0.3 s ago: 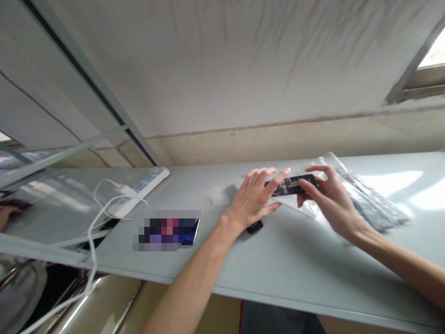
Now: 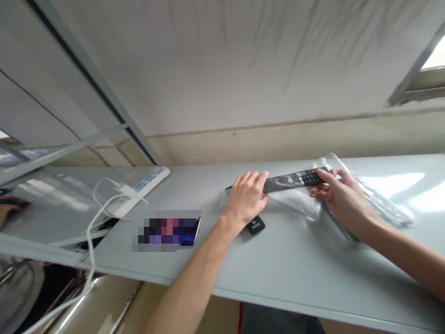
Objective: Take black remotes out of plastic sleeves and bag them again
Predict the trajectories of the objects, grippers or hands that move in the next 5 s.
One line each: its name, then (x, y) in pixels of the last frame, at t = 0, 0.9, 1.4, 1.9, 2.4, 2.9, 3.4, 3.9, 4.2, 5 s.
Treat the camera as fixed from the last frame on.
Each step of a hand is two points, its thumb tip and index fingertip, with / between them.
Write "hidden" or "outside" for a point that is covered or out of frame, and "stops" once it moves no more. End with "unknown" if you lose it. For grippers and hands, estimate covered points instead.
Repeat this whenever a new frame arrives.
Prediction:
black remote control: (292, 181) (244, 196) (257, 194) (282, 175) (320, 175) (328, 194) (326, 201) (322, 209) stops
clear plastic sleeve: (263, 188) (255, 195) (274, 187) (296, 168) (336, 166) (317, 183) (318, 191) (317, 200) stops
black remote control: (247, 212) (247, 212) (247, 212) (247, 212) (247, 212) (247, 212) (247, 212) (249, 205) (259, 214) (259, 214)
clear plastic sleeve: (295, 202) (295, 202) (295, 202) (295, 202) (295, 202) (279, 206) (281, 214) (288, 219) (288, 219) (289, 223)
left hand: (264, 192)/(269, 176) (269, 192)/(271, 190) (265, 191)/(281, 173) (263, 186)/(270, 168) (270, 195)/(279, 170) (268, 192)/(271, 198) (266, 195)/(264, 206) (252, 182)/(252, 181) (262, 192)/(270, 189) (268, 194)/(277, 192)
right hand: (316, 170)/(329, 176) (287, 203)/(275, 196) (307, 187)/(301, 192) (320, 172)/(325, 162) (317, 172)/(310, 177) (304, 189)/(314, 156) (313, 207)/(284, 186) (287, 211)/(272, 204) (282, 220)/(270, 207) (286, 211)/(276, 215)

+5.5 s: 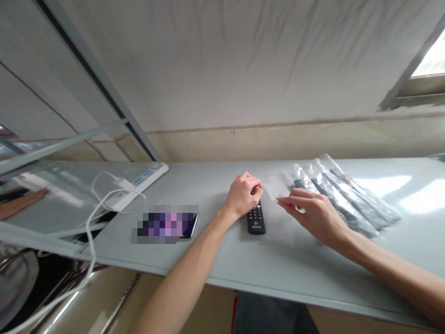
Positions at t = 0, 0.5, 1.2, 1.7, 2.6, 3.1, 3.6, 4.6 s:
clear plastic sleeve: (282, 202) (297, 171) (272, 182) (269, 188) (272, 185) (274, 180) (274, 182) (264, 181)
left hand: (260, 187)/(265, 195) (286, 202)/(292, 172) (238, 174)/(256, 161) (246, 178)/(256, 168) (255, 178)/(261, 176) (261, 177)/(262, 176) (251, 179)/(261, 174) (238, 173)/(244, 167)
right hand: (282, 202)/(277, 207) (293, 202)/(284, 191) (295, 190)/(306, 161) (285, 203)/(275, 189) (285, 195)/(282, 177) (281, 201)/(280, 173) (291, 191)/(283, 181) (297, 192)/(287, 192)

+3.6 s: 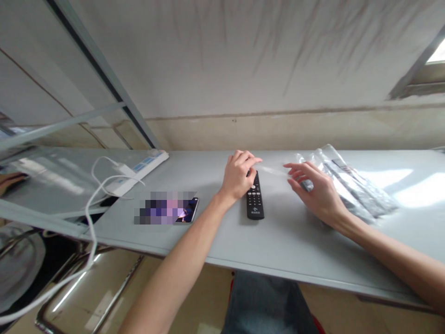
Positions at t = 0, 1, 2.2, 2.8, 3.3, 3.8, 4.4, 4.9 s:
clear plastic sleeve: (275, 170) (265, 167) (243, 175) stops
left hand: (252, 166)/(262, 162) (239, 161)/(245, 155) (257, 176)/(276, 167) (269, 186)/(273, 183) (271, 187)/(273, 184) (270, 190)/(274, 187) (252, 183)/(273, 174) (273, 190)/(271, 192)
right hand: (291, 178)/(284, 168) (298, 178)/(288, 177) (283, 193)/(269, 185) (283, 196)/(266, 187) (285, 198)/(264, 192) (283, 199)/(265, 191) (283, 195)/(267, 178) (275, 208)/(263, 198)

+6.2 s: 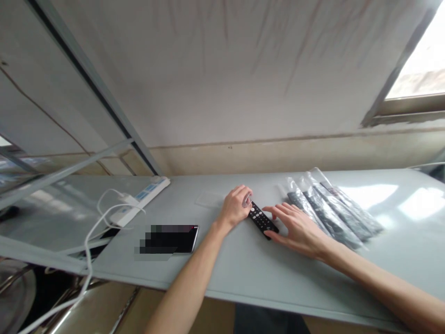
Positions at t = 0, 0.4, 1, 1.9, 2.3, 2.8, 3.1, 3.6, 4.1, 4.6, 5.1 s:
black remote control: (261, 219) (261, 209) (294, 204) (284, 192) (284, 191) (279, 193) (277, 192) (277, 191) (277, 190) (280, 190) (265, 199)
clear plastic sleeve: (224, 199) (221, 197) (223, 194) (226, 199) (224, 199) (222, 202) (220, 203) (221, 205) (218, 206) (220, 203) (218, 208)
left hand: (247, 201)/(252, 199) (243, 195)/(249, 192) (251, 197)/(253, 193) (255, 205)/(259, 202) (252, 203)/(256, 200) (250, 205)/(256, 201) (248, 204)/(255, 199) (247, 202)/(256, 192) (247, 202)/(252, 194) (245, 201)/(256, 193) (252, 203)/(264, 199)
right hand: (268, 229)/(263, 212) (278, 226)/(261, 209) (311, 180)/(304, 183) (307, 181)/(306, 181) (305, 180)/(306, 182) (300, 182)/(301, 184) (298, 183)/(297, 185) (301, 183)/(301, 184) (301, 183)/(301, 184) (305, 181)/(304, 183) (288, 194)/(291, 193)

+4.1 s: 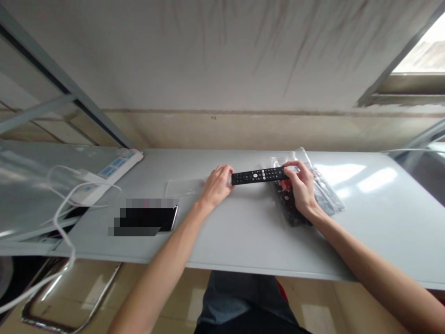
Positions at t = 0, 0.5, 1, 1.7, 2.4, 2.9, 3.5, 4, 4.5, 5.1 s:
black remote control: (259, 175) (262, 175) (247, 185) (268, 177) (276, 163) (270, 172) (273, 168) (274, 173) (273, 181) (277, 171)
clear plastic sleeve: (198, 187) (200, 185) (197, 190) (217, 179) (214, 177) (215, 185) (209, 190) (211, 185) (212, 187) (214, 188)
left hand: (229, 183)/(234, 176) (226, 182)/(239, 175) (233, 185)/(245, 182) (236, 187)/(234, 173) (236, 179)/(231, 172) (234, 185)/(233, 175) (235, 177)/(236, 181) (234, 176)/(234, 182) (239, 178)/(236, 187) (242, 183)/(243, 179)
right hand: (284, 168)/(283, 169) (288, 167)/(287, 168) (270, 181)/(272, 179) (291, 165)/(287, 169) (303, 160)/(301, 160) (295, 161)/(290, 165) (298, 161)/(296, 163) (297, 162)/(294, 166) (296, 162)/(291, 168) (305, 159)/(299, 162)

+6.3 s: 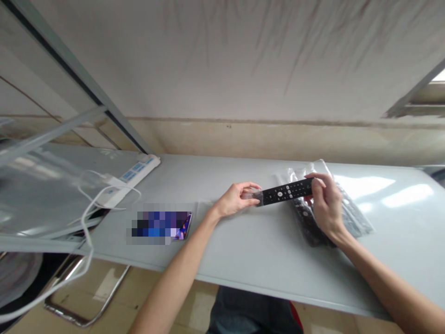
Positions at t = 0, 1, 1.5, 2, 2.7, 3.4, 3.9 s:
black remote control: (285, 192) (278, 190) (271, 197) (282, 197) (278, 194) (270, 202) (275, 196)
clear plastic sleeve: (229, 203) (230, 203) (232, 211) (232, 220) (229, 225) stops
left hand: (261, 205)/(262, 191) (260, 196)/(254, 191) (267, 200)/(262, 201) (264, 214)/(259, 210) (268, 209)/(258, 210) (273, 211)/(260, 210) (273, 207)/(265, 208)
right hand: (313, 180)/(306, 180) (302, 182)/(297, 179) (291, 189)/(287, 187) (306, 182)/(301, 180) (300, 185)/(300, 176) (287, 195)/(292, 185) (296, 188)/(299, 179)

